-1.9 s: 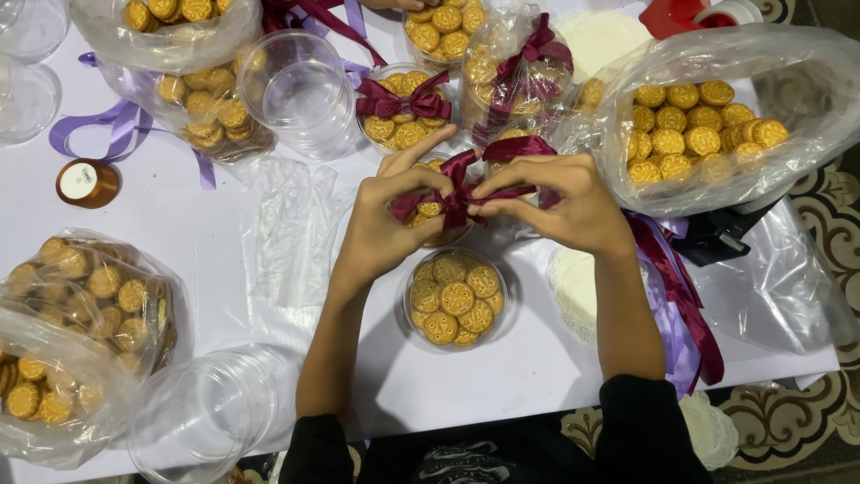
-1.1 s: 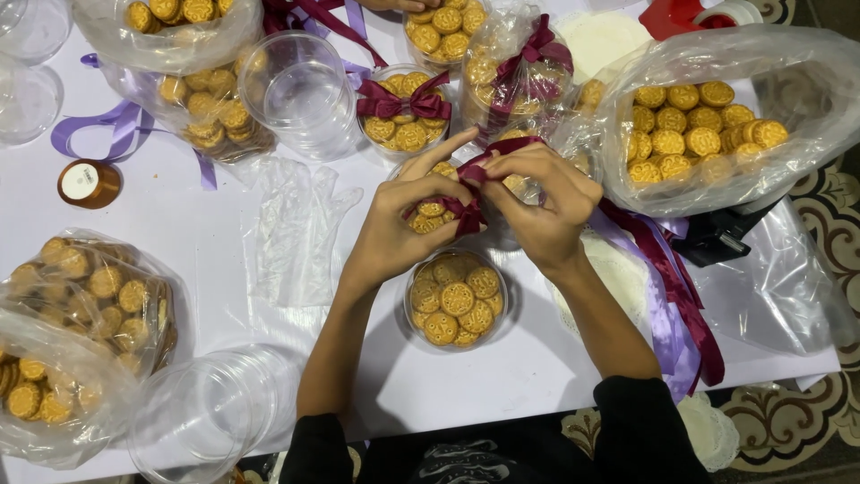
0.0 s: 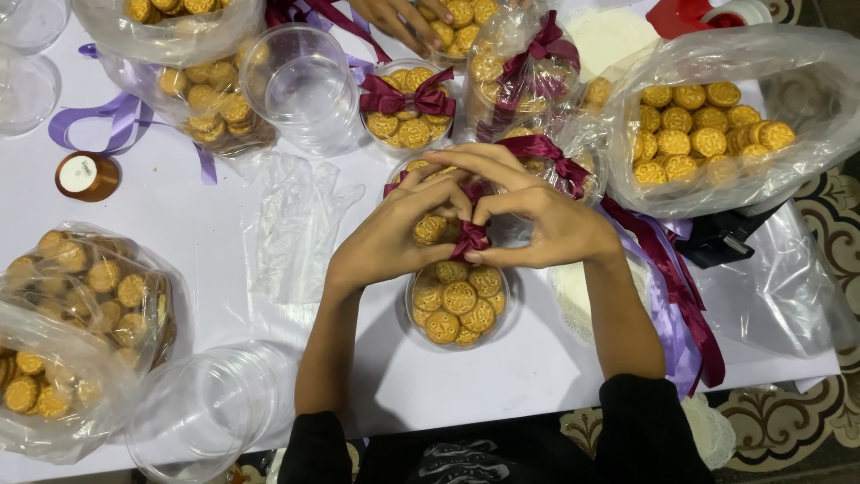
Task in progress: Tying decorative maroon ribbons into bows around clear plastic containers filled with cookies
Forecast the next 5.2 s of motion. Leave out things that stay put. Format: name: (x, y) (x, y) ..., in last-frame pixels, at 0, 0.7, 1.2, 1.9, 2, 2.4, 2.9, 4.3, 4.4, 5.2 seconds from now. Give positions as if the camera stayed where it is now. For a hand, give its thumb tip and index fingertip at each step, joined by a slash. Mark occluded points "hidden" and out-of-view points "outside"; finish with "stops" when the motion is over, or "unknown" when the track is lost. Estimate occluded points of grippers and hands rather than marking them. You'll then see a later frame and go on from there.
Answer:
small maroon ribbon bow: (470, 229) (456, 191) (454, 194) (444, 195) (437, 195) (444, 191) (456, 207) (456, 207) (457, 207) (458, 198)
left hand: (459, 255)/(469, 213) (444, 219)/(450, 168) (457, 227)/(455, 164) (448, 211)/(437, 150) (431, 209)/(426, 144) (443, 225)/(433, 156) (452, 246)/(453, 177) (447, 247)/(441, 173) (447, 244)/(441, 171) (450, 214)/(448, 157)
right hand: (478, 266)/(479, 244) (486, 185)/(482, 173) (474, 215)/(481, 181) (474, 224)/(467, 209) (471, 235)/(465, 219) (485, 204)/(479, 190) (490, 191)/(480, 175) (493, 212)/(495, 207) (500, 221)/(498, 216) (487, 194)/(488, 175)

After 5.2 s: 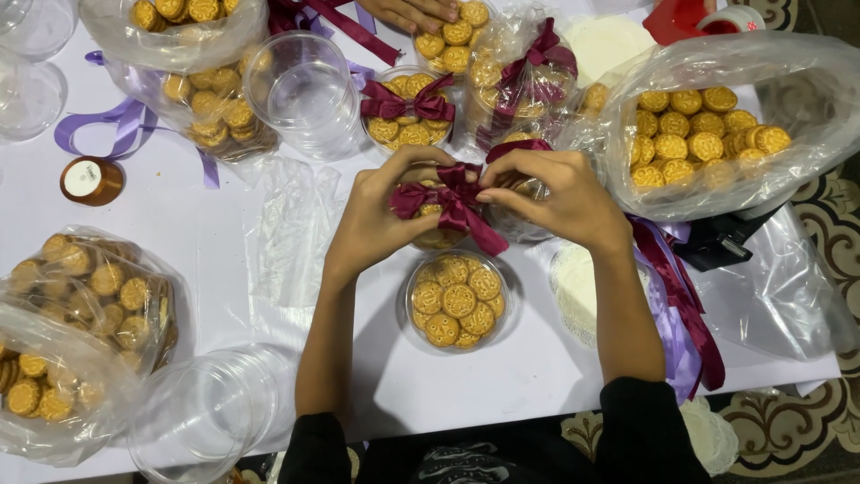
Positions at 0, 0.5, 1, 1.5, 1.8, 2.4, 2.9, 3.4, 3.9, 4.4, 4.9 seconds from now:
left hand: (448, 217)/(446, 161) (448, 229)/(453, 169) (436, 229)/(448, 172) (440, 225)/(458, 179) (437, 226)/(450, 173) (441, 224)/(450, 180) (439, 207)/(424, 165) (449, 202)/(441, 182) (449, 201)/(406, 165) (451, 227)/(427, 177) (442, 201)/(434, 179)
right hand: (485, 198)/(485, 179) (482, 206)/(468, 164) (497, 165)/(493, 117) (464, 231)/(451, 168) (464, 224)/(457, 174) (460, 222)/(457, 193) (459, 219)/(456, 192) (460, 216)/(457, 190) (467, 213)/(454, 186) (451, 208)/(449, 175) (466, 202)/(465, 161)

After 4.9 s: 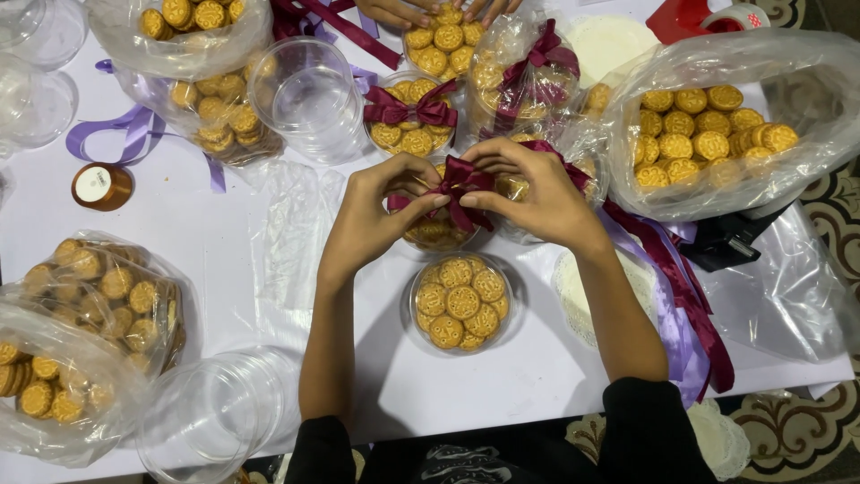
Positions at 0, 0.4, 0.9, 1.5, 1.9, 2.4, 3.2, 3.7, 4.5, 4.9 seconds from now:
left hand: (443, 203)/(436, 181) (443, 186)/(446, 165) (450, 183)/(460, 173) (449, 200)/(452, 187) (444, 198)/(444, 188) (452, 203)/(444, 176) (443, 176)/(442, 165) (437, 177)/(448, 167) (451, 186)/(453, 174) (462, 189)/(454, 173)
right hand: (468, 203)/(467, 163) (469, 200)/(468, 183) (468, 196)/(465, 146) (464, 206)/(462, 179) (467, 197)/(468, 175) (468, 202)/(470, 174) (464, 206)/(458, 177) (467, 204)/(460, 206) (489, 179)/(488, 161) (480, 172)/(481, 162)

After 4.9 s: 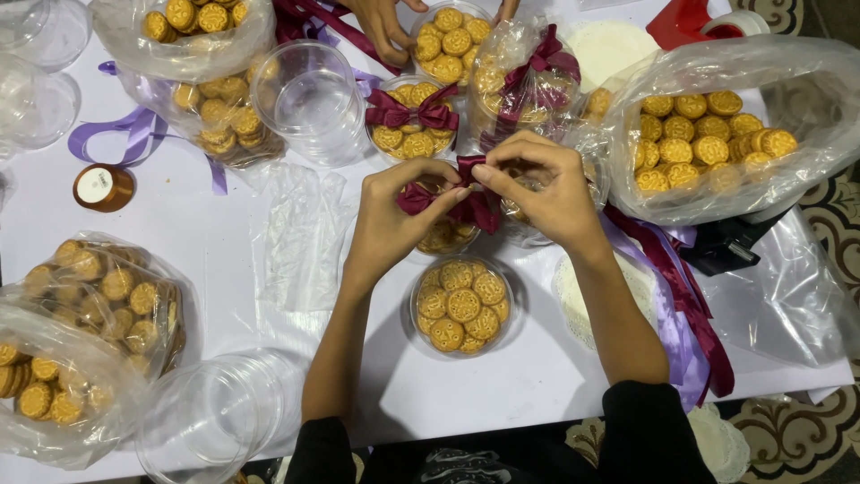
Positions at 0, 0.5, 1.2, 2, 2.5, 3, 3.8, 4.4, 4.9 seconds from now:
small maroon ribbon bow: (470, 192) (470, 194) (468, 239) (572, 264) stops
long maroon ribbon strip: hidden hidden hidden (745, 283) (745, 283) (731, 278) (686, 261) (638, 244) (605, 252)
left hand: (464, 193)/(455, 176) (465, 198)/(458, 184) (461, 253)/(462, 217) (464, 279)/(470, 240) (476, 276)/(487, 236) (497, 282)/(500, 246) (517, 260)/(531, 203) (545, 249)/(546, 232) (533, 241)/(534, 226)
right hand: (482, 176)/(483, 166) (479, 177)/(480, 169) (468, 243)/(467, 217) (659, 246)/(655, 239) (638, 255)/(629, 237) (684, 257)/(679, 250) (612, 279)/(613, 260) (624, 271)/(611, 234) (593, 271)/(603, 274)

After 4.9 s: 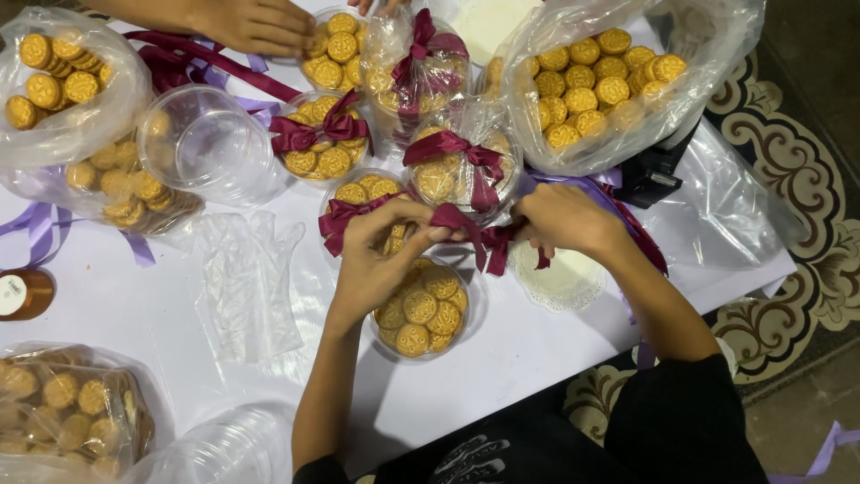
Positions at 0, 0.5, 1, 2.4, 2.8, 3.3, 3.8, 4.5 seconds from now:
long maroon ribbon strip: (490, 231) (427, 225) (369, 237) (372, 281) (399, 303) (439, 365) (436, 358) (427, 342)
left hand: (442, 232)/(440, 217) (384, 251)/(368, 238) (350, 247)/(330, 235) (267, 307)/(263, 301) (300, 327)/(302, 320) (357, 357)/(363, 347) (360, 352)/(365, 340) (332, 385)/(334, 370)
right hand: (526, 239)/(537, 238) (589, 215)/(601, 202) (427, 247)/(420, 235) (540, 239)/(530, 231) (537, 258)/(539, 248) (504, 325)/(495, 318) (494, 320)/(488, 310) (556, 300)/(545, 296)

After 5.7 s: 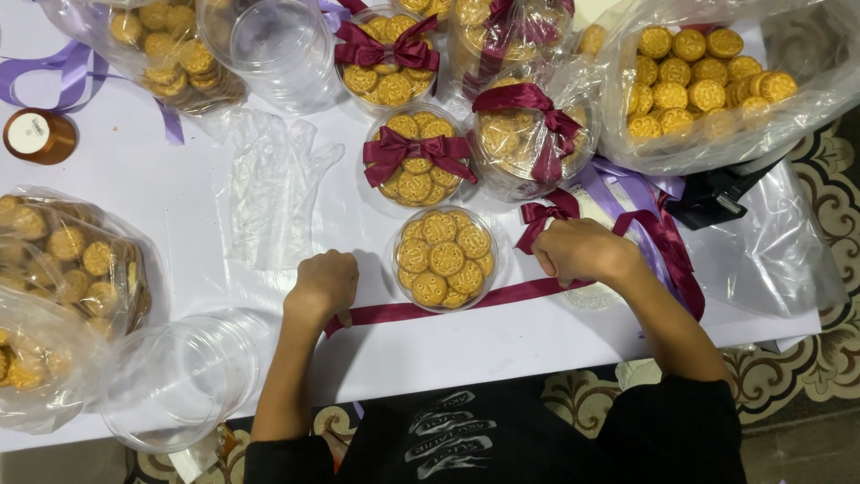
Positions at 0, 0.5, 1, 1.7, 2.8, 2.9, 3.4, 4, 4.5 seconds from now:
long maroon ribbon strip: (460, 304) (458, 307) (454, 309) (451, 306) (451, 306) (451, 306) (453, 297) (447, 283) (448, 281)
round clear container of cookies without a bow: (445, 258) (445, 258) (445, 258) (439, 260) (487, 298) (485, 297) (475, 280) (478, 271) (482, 278)
left hand: (343, 289)/(342, 297) (341, 328)/(341, 296) (379, 317)/(360, 271) (397, 282)/(384, 246) (452, 318)/(473, 287) (472, 335)/(496, 294) (480, 317)/(497, 238) (481, 301)/(506, 245) (434, 273)/(439, 254)
right hand: (571, 283)/(559, 269) (564, 276)/(560, 269) (527, 290)/(519, 231) (448, 258)/(463, 217) (500, 278)/(477, 236) (499, 276)/(478, 234) (486, 260)/(467, 216) (492, 252)/(473, 210) (494, 262)/(476, 217)

